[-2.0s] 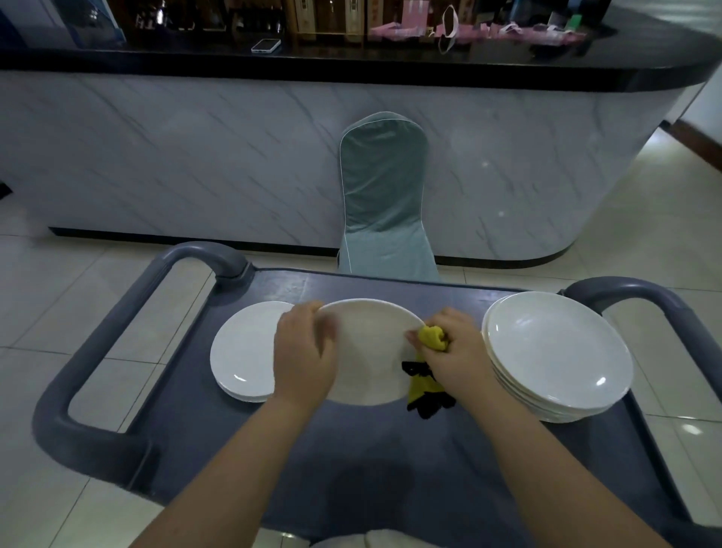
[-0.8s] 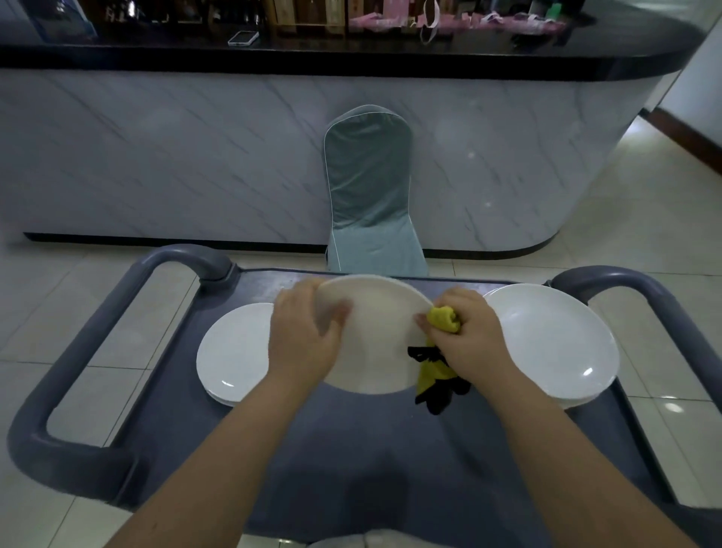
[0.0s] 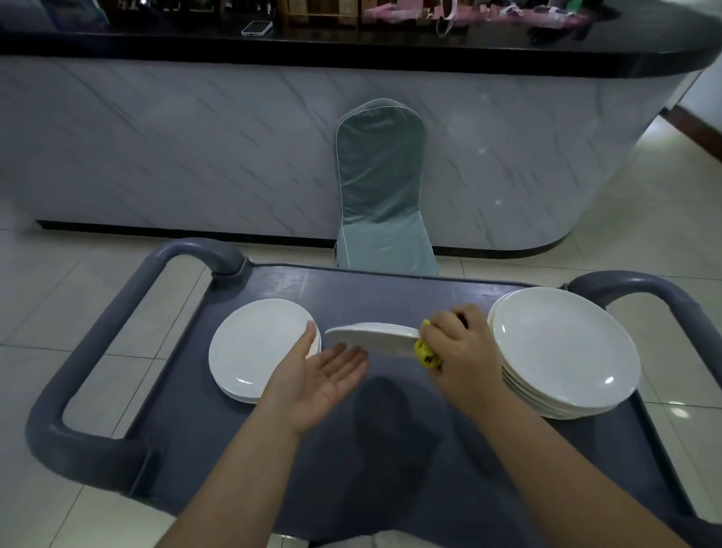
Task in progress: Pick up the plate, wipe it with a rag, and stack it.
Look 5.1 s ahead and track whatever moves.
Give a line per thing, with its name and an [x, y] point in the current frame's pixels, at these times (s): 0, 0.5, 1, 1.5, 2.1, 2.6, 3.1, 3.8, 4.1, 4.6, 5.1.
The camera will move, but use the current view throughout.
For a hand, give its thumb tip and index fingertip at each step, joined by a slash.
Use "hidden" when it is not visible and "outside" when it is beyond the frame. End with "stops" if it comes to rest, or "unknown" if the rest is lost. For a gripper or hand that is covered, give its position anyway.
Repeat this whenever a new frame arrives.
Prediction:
white round plate: [376, 338] [380, 347] [374, 304] [375, 313] [371, 325] [380, 329] [386, 339] [366, 356] [356, 322] [384, 311] [380, 313]
yellow and black rag: [430, 348] [436, 356] [376, 302] [353, 296] [412, 338] [429, 312] [429, 287] [348, 280] [416, 318] [388, 356] [407, 358]
left hand: [324, 323]/[350, 346] [348, 352]/[356, 350] [339, 340]/[336, 322] [338, 349]/[337, 330] [334, 354]/[331, 342] [346, 363]/[341, 348] [356, 370]/[348, 355] [330, 377]/[324, 363] [324, 348]/[317, 340] [353, 337]/[356, 325] [345, 341]/[344, 330]
right hand: [429, 339]/[428, 338] [425, 347]/[421, 336] [340, 307]/[366, 249] [337, 319]/[339, 274] [402, 351]/[403, 327] [413, 324]/[417, 307] [423, 286]/[427, 272] [338, 283]/[339, 263] [407, 319]/[412, 307] [369, 380]/[365, 364] [399, 377]/[397, 363]

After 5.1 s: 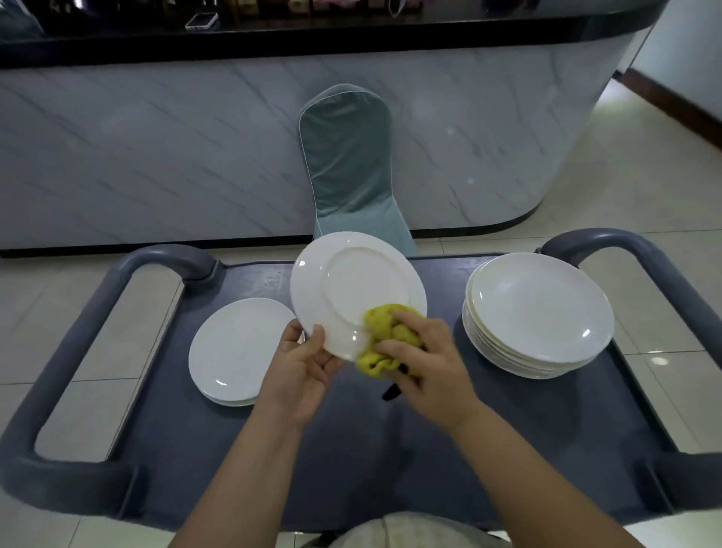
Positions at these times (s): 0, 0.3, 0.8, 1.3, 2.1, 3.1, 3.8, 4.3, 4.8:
white round plate: [358, 297] [379, 321] [369, 294] [391, 300] [567, 273] [544, 309] stops
yellow and black rag: [388, 338] [388, 262] [372, 296] [398, 322] [568, 390] [460, 370] [295, 410] stops
left hand: [323, 328]/[321, 318] [345, 343]/[339, 324] [332, 319]/[325, 301] [355, 307]/[349, 294] [525, 282]/[560, 272] [422, 325]/[426, 319] [218, 404]/[207, 401] [220, 384]/[211, 400] [200, 391]/[194, 402]
right hand: [381, 357]/[379, 344] [383, 262]/[385, 247] [365, 306]/[367, 291] [388, 337]/[390, 320] [556, 394]/[567, 376] [448, 382]/[458, 361] [286, 431]/[282, 413] [288, 434]/[282, 415] [293, 431]/[283, 417]

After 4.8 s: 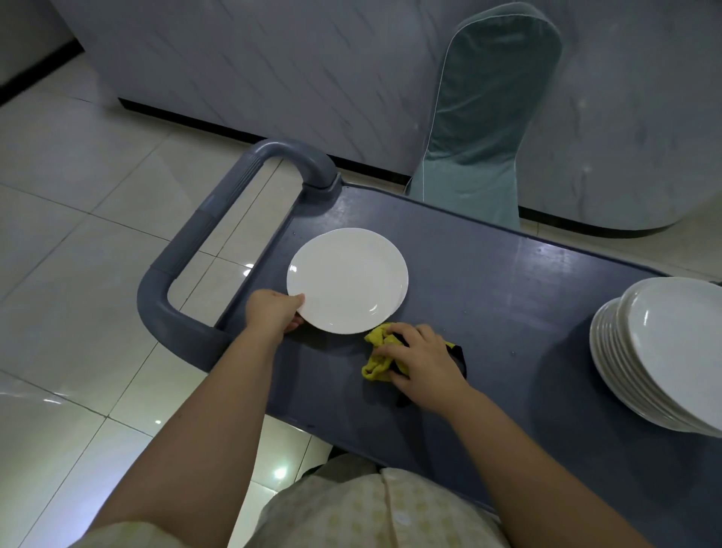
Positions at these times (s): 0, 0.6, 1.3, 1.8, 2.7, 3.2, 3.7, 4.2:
white round plate: [347, 280] [331, 288] [329, 288] [419, 274] [470, 265] [480, 259] [502, 268] [494, 287]
yellow and black rag: [387, 354] [401, 354] [394, 353] [405, 234] [475, 212] [511, 234] [520, 284] [611, 243]
left hand: [301, 297]/[294, 305] [294, 306]/[297, 307] [304, 321]/[298, 300] [375, 314]/[371, 257] [426, 308]/[433, 248] [434, 302]/[441, 241] [458, 314]/[468, 253] [443, 248]/[467, 244]
right hand: [383, 370]/[376, 352] [399, 361]/[405, 355] [394, 367]/[392, 345] [403, 235]/[407, 203] [476, 213]/[483, 186] [514, 235]/[522, 208] [524, 287]/[526, 261] [610, 225]/[629, 199]

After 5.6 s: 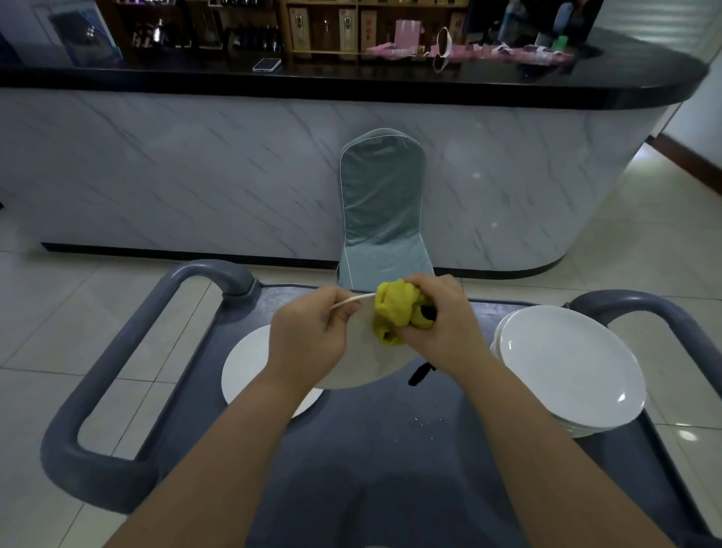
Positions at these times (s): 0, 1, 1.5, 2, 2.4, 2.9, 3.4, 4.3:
white round plate: [363, 339] [377, 325] [374, 350] [368, 331] [368, 298] [380, 308] [375, 346] [359, 342]
yellow and black rag: [399, 310] [412, 291] [415, 321] [432, 329] [436, 280] [418, 283] [406, 316] [384, 361]
left hand: [347, 299]/[349, 305] [377, 281]/[384, 277] [369, 312]/[367, 304] [321, 293]/[325, 295] [334, 243]/[340, 243] [376, 270]/[383, 272] [377, 303]/[381, 303] [323, 348]/[331, 344]
right hand: [388, 320]/[397, 293] [403, 302]/[414, 286] [404, 325]/[413, 318] [417, 318]/[430, 312] [417, 277]/[435, 269] [407, 288]/[417, 271] [404, 321]/[411, 316] [385, 355]/[386, 335]

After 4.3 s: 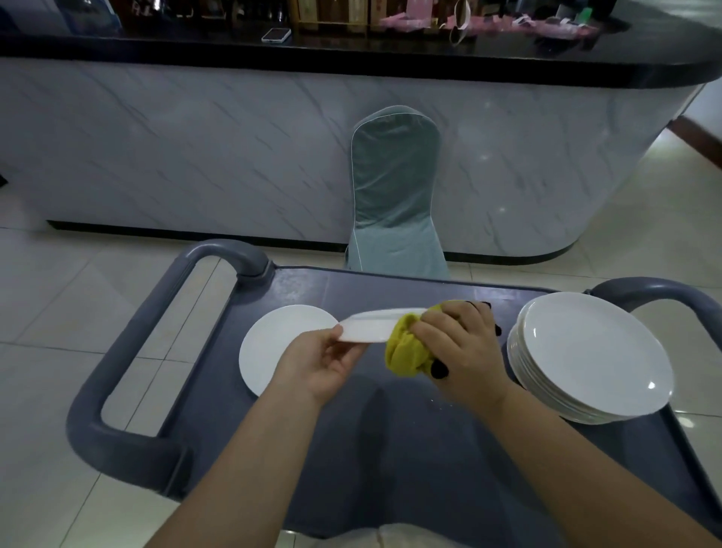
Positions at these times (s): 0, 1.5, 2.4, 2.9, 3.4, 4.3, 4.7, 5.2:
white round plate: [386, 325] [394, 302] [410, 334] [393, 293] [416, 311] [446, 324] [489, 279] [632, 299]
yellow and black rag: [413, 346] [434, 328] [462, 315] [444, 335] [469, 268] [473, 314] [556, 389] [634, 453]
left hand: [348, 331]/[356, 327] [344, 313]/[350, 304] [356, 328]/[359, 322] [351, 311]/[356, 303] [364, 303]/[365, 296] [408, 308]/[406, 302] [463, 237]/[467, 234] [617, 296]/[639, 294]
right hand: [413, 339]/[416, 319] [437, 328]/[431, 311] [469, 292]/[469, 279] [444, 342]/[440, 324] [474, 243]/[471, 236] [473, 316]/[477, 303] [568, 385]/[570, 372] [655, 450]/[659, 438]

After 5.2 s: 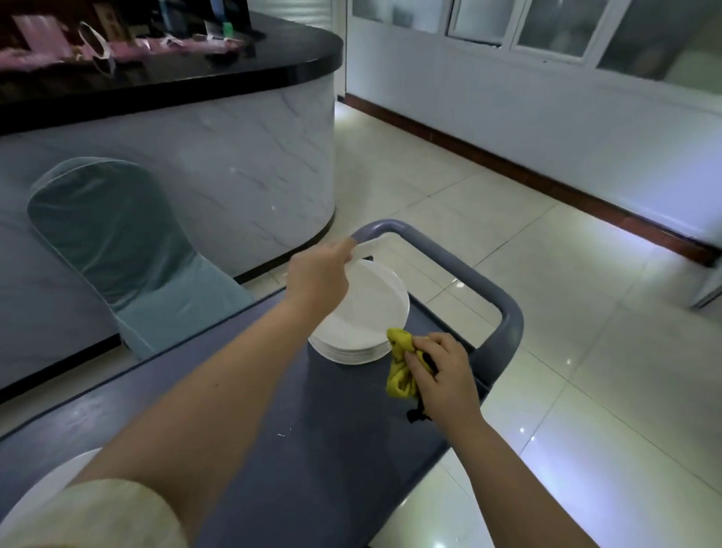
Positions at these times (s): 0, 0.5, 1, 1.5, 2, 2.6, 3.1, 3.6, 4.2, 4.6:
white round plate: [352, 254] [351, 299] [357, 301] stops
white round plate: [51, 489] [51, 489] [51, 489] outside outside outside outside [46, 530] [96, 469] [129, 463]
yellow and black rag: [403, 363] [393, 391] [281, 403] [168, 497] [175, 482] [155, 459] [131, 478] [180, 394] [122, 418] [149, 413]
left hand: [334, 263]/[345, 254] [353, 354]/[368, 342] [211, 395]/[211, 385] outside outside outside outside [141, 543]/[99, 489] [164, 499]/[127, 451] [187, 491]/[146, 444]
right hand: [409, 352]/[409, 341] [397, 379]/[396, 367] [281, 399]/[282, 385] [161, 488]/[156, 478] [170, 469]/[167, 460] [149, 442]/[132, 443] [145, 481]/[121, 468] [188, 398]/[171, 382] [126, 434]/[103, 413] [160, 423]/[138, 409]

